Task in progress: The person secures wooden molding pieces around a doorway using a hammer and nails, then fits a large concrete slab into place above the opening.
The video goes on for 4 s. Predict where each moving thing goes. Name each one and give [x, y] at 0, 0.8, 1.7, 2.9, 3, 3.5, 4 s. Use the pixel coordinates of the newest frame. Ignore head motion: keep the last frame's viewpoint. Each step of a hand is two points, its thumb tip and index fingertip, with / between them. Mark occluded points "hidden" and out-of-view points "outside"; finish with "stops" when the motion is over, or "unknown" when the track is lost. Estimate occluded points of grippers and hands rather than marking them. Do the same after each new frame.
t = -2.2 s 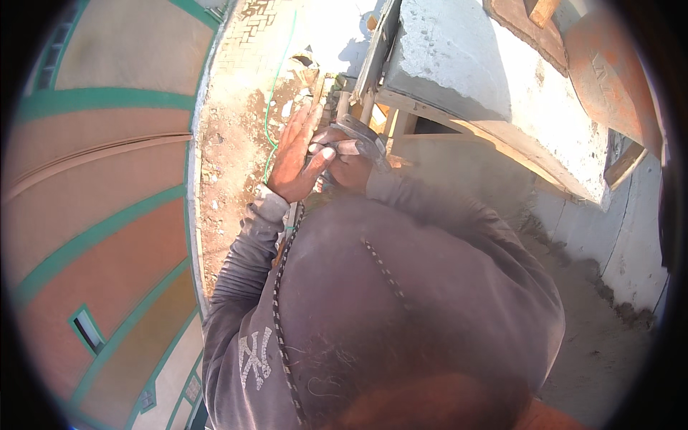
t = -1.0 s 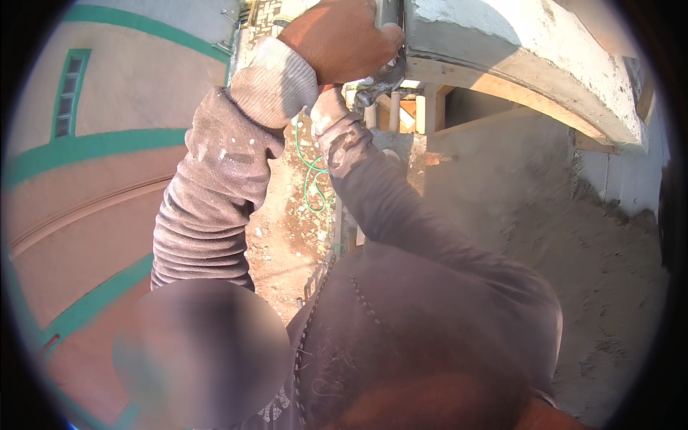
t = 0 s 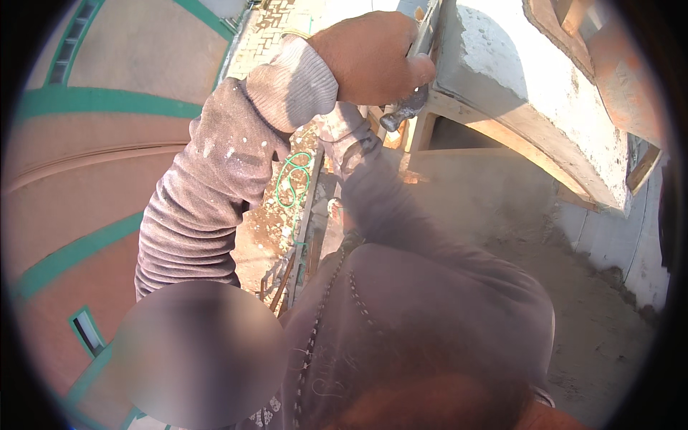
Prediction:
claw hammer: [402, 110] hidden [404, 106] [425, 114] [425, 116] [408, 98] [408, 99]
thin wooden board with end block: [427, 32] [431, 32] [434, 28] outside outside outside outside
left hand: [421, 65]/[395, 57] [407, 63]/[386, 57] [393, 64]/[377, 60] [385, 62]/[374, 66] [388, 64]/[379, 65] [429, 5]/[410, 5] [423, 4]/[404, 11]

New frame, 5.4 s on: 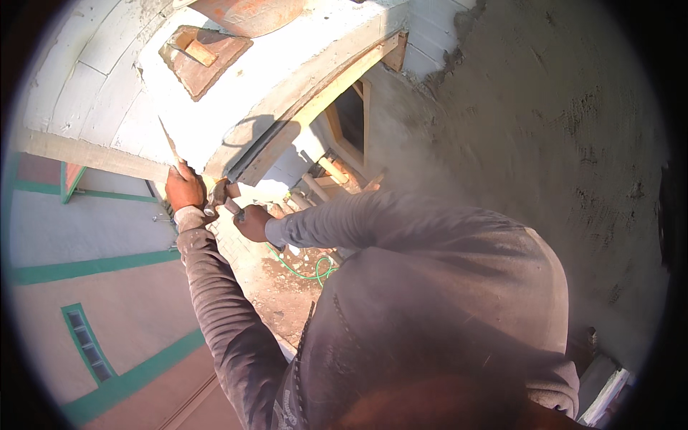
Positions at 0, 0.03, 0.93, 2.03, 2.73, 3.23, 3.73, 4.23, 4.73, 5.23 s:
claw hammer: [231, 205] [231, 204] [227, 205] [226, 206] [301, 219] [394, 119] [382, 84] [383, 73] [384, 76] [385, 83]
thin wooden board with end block: [172, 147] [171, 145] [174, 167] [173, 170] [174, 176] [209, 194] [207, 209] [204, 213] stops
left hand: [182, 161]/[182, 171] [182, 161]/[182, 171] [177, 161]/[178, 167] [181, 166]/[181, 168] [177, 166]/[178, 170] [182, 170]/[180, 166] [184, 178]/[180, 173] [188, 183]/[178, 173] stops
right hand: [234, 221]/[247, 222] [234, 220]/[246, 220] [231, 218]/[239, 214] [235, 218]/[242, 216] [307, 231]/[314, 230] [369, 114]/[365, 125] [374, 73]/[368, 75] [368, 61]/[359, 59] [367, 62]/[357, 61] [360, 68]/[353, 67]

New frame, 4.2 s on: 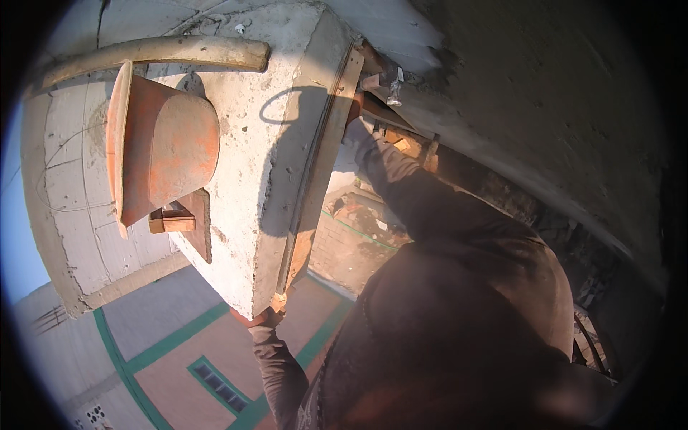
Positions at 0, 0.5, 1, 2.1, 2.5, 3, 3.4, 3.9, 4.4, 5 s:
claw hammer: [370, 84] [373, 85] [379, 93] [382, 93] [383, 90] [383, 91] [380, 88] [380, 90] [387, 94] [382, 90]
left hand: [251, 290]/[239, 283] [254, 292]/[243, 284] [255, 294]/[240, 285] [262, 298]/[243, 287] [258, 292]/[242, 282] [245, 288]/[238, 281] [252, 287]/[240, 279] [249, 283]/[243, 279] [253, 284]/[241, 281] [248, 279]/[239, 280]
right hand: [344, 82]/[334, 83] [344, 80]/[333, 84] [341, 93]/[334, 95] [343, 93]/[334, 92] [342, 93]/[333, 94] [345, 96]/[336, 104] [348, 94]/[340, 98] [350, 100]/[344, 111] [359, 100]/[352, 107] [350, 99]/[348, 105]

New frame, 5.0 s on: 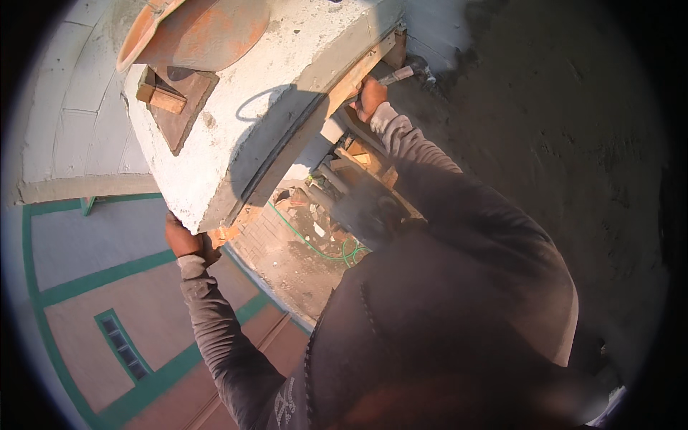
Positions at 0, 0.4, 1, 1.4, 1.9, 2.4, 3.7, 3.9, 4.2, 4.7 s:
claw hammer: [389, 80] [386, 78] [386, 83] [387, 86] [395, 90] [390, 89] [389, 87] [384, 82] [395, 90] [399, 95]
thin wooden board with end block: [220, 236] [220, 235] [224, 237] [225, 235] [225, 236] [226, 231] [222, 241] [218, 239] [222, 246] [222, 253]
left hand: [193, 210]/[183, 209] [190, 210]/[184, 211] [195, 217]/[183, 216] [198, 213]/[187, 216] [195, 215]/[184, 217] [196, 215]/[187, 217] [198, 220]/[186, 224] [196, 219]/[184, 220] [198, 224]/[186, 223] [199, 229]/[185, 225]
right hand: [359, 77]/[354, 81] [361, 78]/[357, 85] [361, 83]/[359, 91] [363, 83]/[364, 93] [372, 90]/[371, 98] [371, 83]/[370, 91] [366, 85]/[373, 97] [362, 83]/[370, 94] [366, 89]/[377, 100] [373, 97]/[384, 107]

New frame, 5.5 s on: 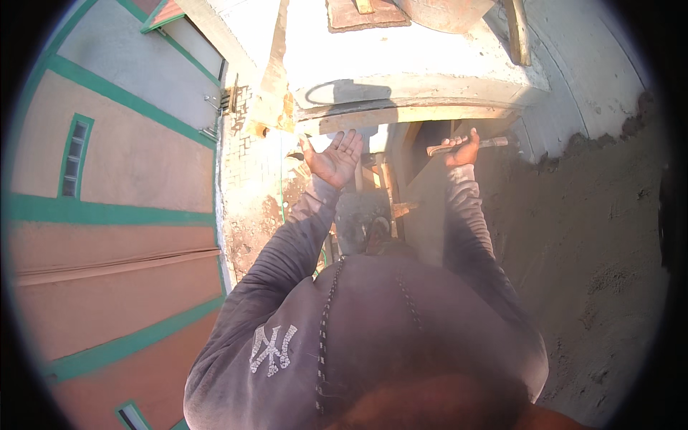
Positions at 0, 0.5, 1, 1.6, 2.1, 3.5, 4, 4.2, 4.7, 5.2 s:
claw hammer: [477, 144] [480, 142] [494, 149] [481, 143] [484, 161] [466, 130] [464, 127] [465, 125] [465, 126] [467, 122]
left hand: [296, 138]/[337, 135] [295, 130]/[318, 109] [295, 132]/[322, 128] [284, 130]/[308, 107] [278, 145]/[302, 108] [288, 141]/[313, 117] [288, 137]/[315, 119] [286, 141]/[310, 117] [294, 116]/[307, 107] [298, 114]/[311, 104]
right hand: [472, 126]/[463, 138] [468, 125]/[464, 134] [472, 136]/[472, 141] [466, 133]/[466, 141] [466, 154]/[464, 161] [488, 125]/[475, 107] [482, 121]/[470, 104] [485, 120]/[471, 101] [489, 123]/[472, 102] [485, 126]/[469, 101]

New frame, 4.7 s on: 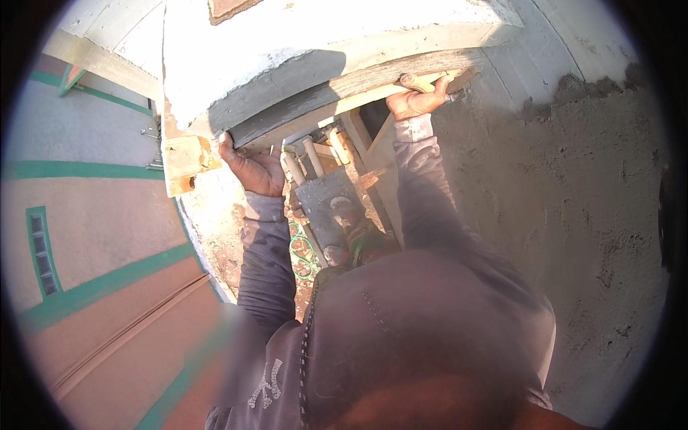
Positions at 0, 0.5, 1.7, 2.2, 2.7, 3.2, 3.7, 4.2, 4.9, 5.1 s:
claw hammer: [428, 88] [429, 82] [427, 90] [421, 102] [414, 90] [420, 98] [427, 94] [424, 95] [421, 103] [421, 103]
long weathered wooden plank: [346, 95] [348, 87] [358, 88] [362, 100] [352, 87] [369, 78] [366, 80] [357, 90] [363, 94] [369, 92]
left hand: [225, 136]/[238, 117] [229, 133]/[242, 112] [228, 135]/[243, 116] [238, 146]/[250, 125] [223, 137]/[239, 119] [223, 138]/[240, 110] [220, 140]/[240, 110] [224, 142]/[238, 117] [232, 141]/[247, 118] [233, 142]/[247, 121]
right hand: [456, 79]/[431, 58] [451, 83]/[427, 57] [449, 83]/[423, 66] [445, 93]/[428, 74] [437, 86]/[399, 68] [438, 89]/[414, 64] [451, 86]/[430, 60] [448, 89]/[434, 69] [444, 97]/[433, 75] [443, 99]/[432, 77]

